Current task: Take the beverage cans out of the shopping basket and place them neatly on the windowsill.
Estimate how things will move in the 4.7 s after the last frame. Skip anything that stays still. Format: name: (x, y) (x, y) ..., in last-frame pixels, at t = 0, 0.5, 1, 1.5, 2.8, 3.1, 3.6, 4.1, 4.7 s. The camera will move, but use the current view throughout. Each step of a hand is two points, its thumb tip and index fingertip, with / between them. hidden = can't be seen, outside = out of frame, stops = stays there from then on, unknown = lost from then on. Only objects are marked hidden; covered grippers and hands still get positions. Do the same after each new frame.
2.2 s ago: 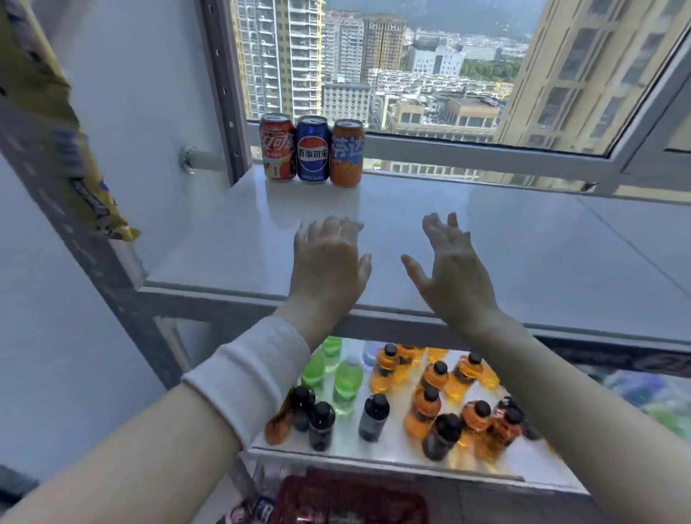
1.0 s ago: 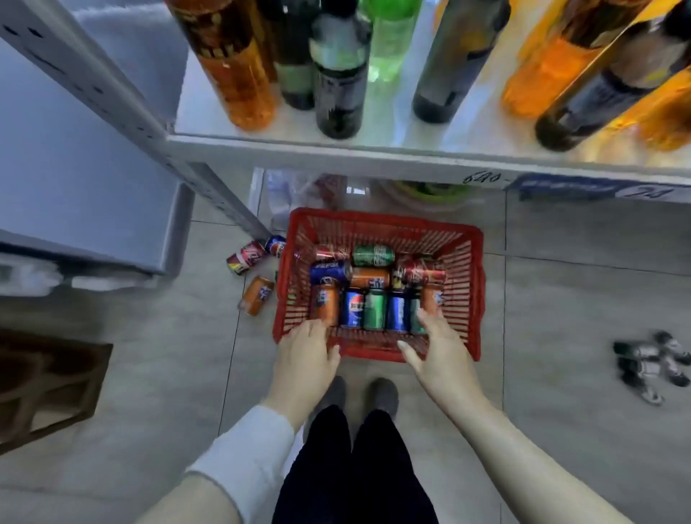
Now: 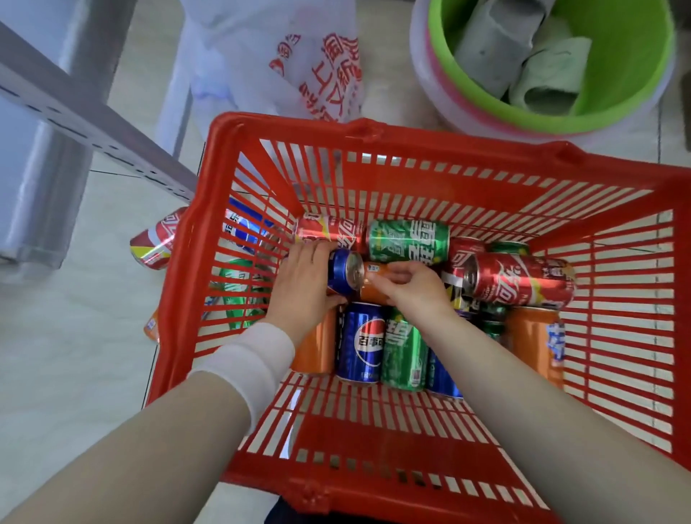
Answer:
blue Pepsi can: (333, 270) (356, 254) hidden hidden hidden hidden hidden hidden hidden
left hand: (343, 297)/(331, 242) (382, 269)/(346, 211) unknown
right hand: (364, 271)/(384, 265) (412, 259)/(403, 253) unknown

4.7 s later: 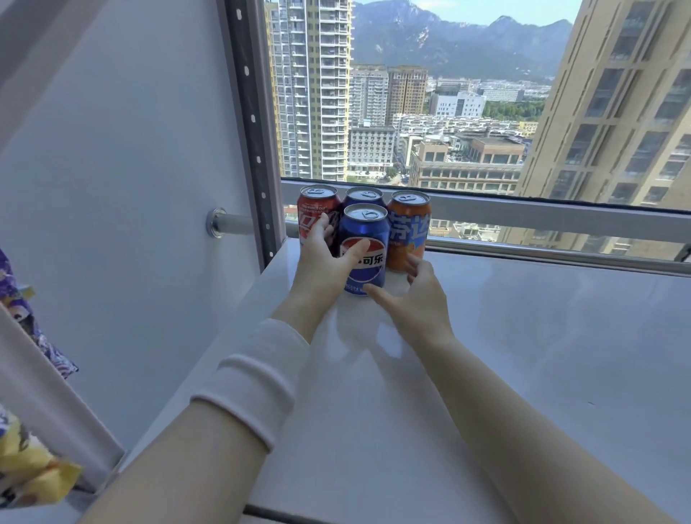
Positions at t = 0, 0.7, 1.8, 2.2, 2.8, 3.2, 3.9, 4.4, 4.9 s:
red Coca-Cola can: outside outside outside outside outside outside outside outside (333, 337)
left hand: (367, 239)/(328, 211) outside outside outside outside outside outside outside/(428, 430) (342, 344)/(310, 280)
right hand: (366, 285)/(404, 252) outside outside outside outside outside outside outside (317, 385)/(345, 322)

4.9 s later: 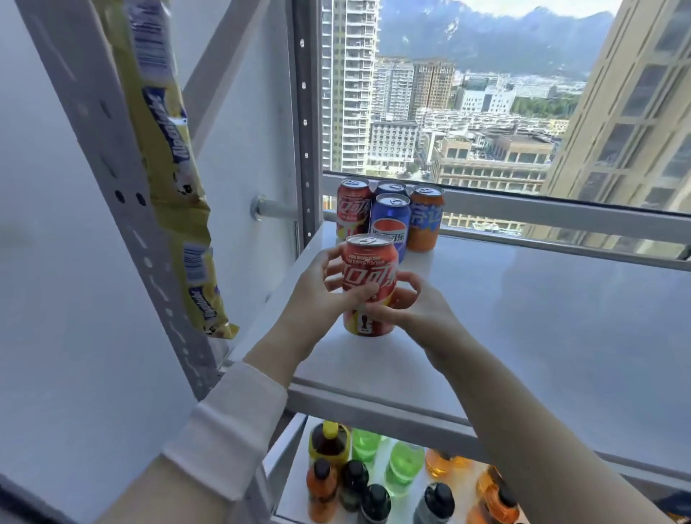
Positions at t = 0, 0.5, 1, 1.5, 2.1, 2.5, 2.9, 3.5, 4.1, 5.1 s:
red Coca-Cola can: (369, 285) (354, 262) (353, 261) (346, 242) (350, 227) (348, 227) (350, 225) (351, 225) (352, 224) (351, 231)
left hand: (377, 284)/(355, 245) (355, 268)/(343, 227) (373, 287)/(335, 248) (364, 260)/(332, 232) (367, 259)/(339, 227) (361, 256)/(334, 234) (363, 254)/(336, 235) (365, 253)/(334, 233) (364, 251)/(336, 232) outside/(427, 467)
right hand: (359, 311)/(378, 276) (340, 288)/(364, 253) (388, 265)/(402, 247) (392, 265)/(404, 239) (337, 208)/(360, 176) (333, 209)/(365, 210) (335, 208)/(369, 204) (337, 207)/(360, 200) (340, 208)/(360, 181) outside/(509, 497)

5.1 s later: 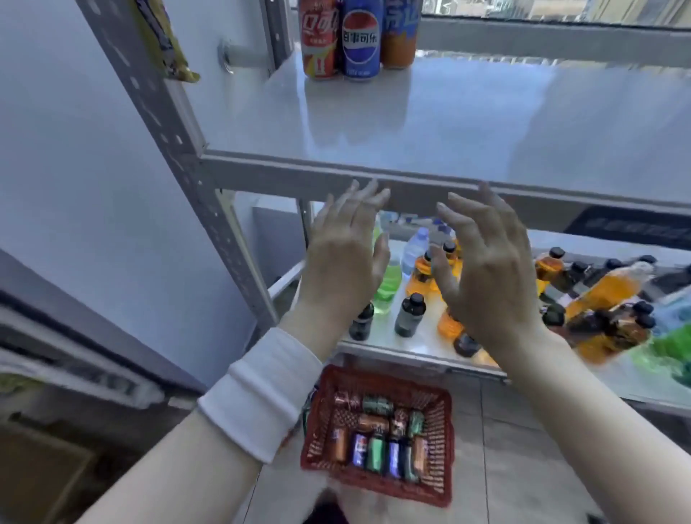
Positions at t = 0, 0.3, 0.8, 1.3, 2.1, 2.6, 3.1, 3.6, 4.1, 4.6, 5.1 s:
green Sprite can: (377, 405) (377, 405) (377, 405) (377, 405) (378, 403) (402, 397) (447, 324) (437, 149) (461, 45) (463, 25) (459, 30)
left hand: (383, 232)/(382, 195) (371, 340)/(374, 314) (360, 448)/(360, 431) (367, 411)/(363, 398) (372, 399)/(367, 400) (389, 404)/(387, 393) (438, 341)/(419, 318) (447, 184)/(423, 147) (462, 78)/(445, 51) (460, 55)/(448, 29) (462, 53)/(441, 32)
right hand: (437, 239)/(447, 208) (430, 364)/(440, 337) (388, 458)/(402, 443) (381, 410)/(392, 410) (386, 402)/(392, 400) (411, 387)/(416, 383) (454, 294)/(445, 292) (470, 79)/(443, 112) outside/(462, 1) outside outside

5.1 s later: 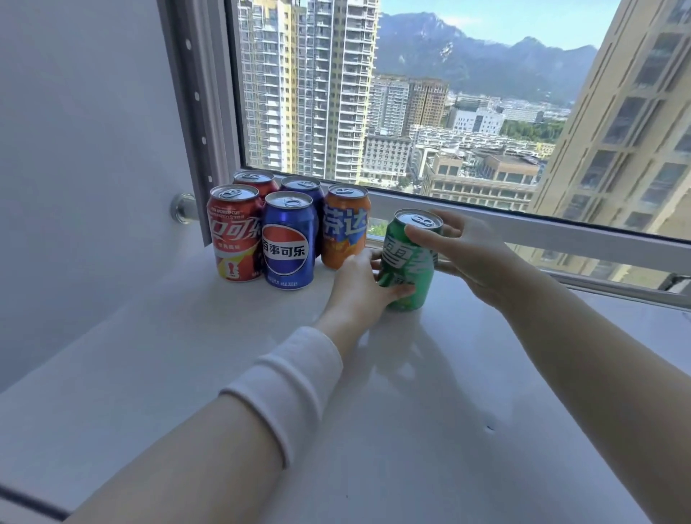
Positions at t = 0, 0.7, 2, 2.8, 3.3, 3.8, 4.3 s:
green Sprite can: (409, 260) (399, 242) (388, 231) stops
left hand: (414, 285)/(390, 253) (387, 270)/(373, 257) (370, 278)/(364, 262) outside outside outside outside
right hand: (401, 231)/(412, 213) (390, 237)/(412, 204) (409, 272)/(447, 239) outside outside outside outside

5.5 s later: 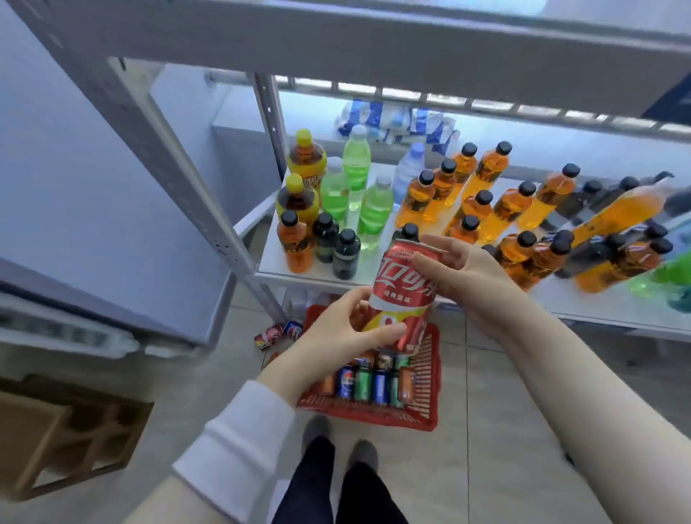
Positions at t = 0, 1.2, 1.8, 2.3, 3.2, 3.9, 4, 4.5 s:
red Coca-Cola can: (403, 296) outside outside outside outside outside outside hidden
left hand: (413, 330)/(398, 296) outside outside outside outside outside outside (349, 329)/(356, 298)
right hand: (412, 262)/(412, 236) outside outside outside outside outside (390, 24)/outside (417, 351)/(435, 314)

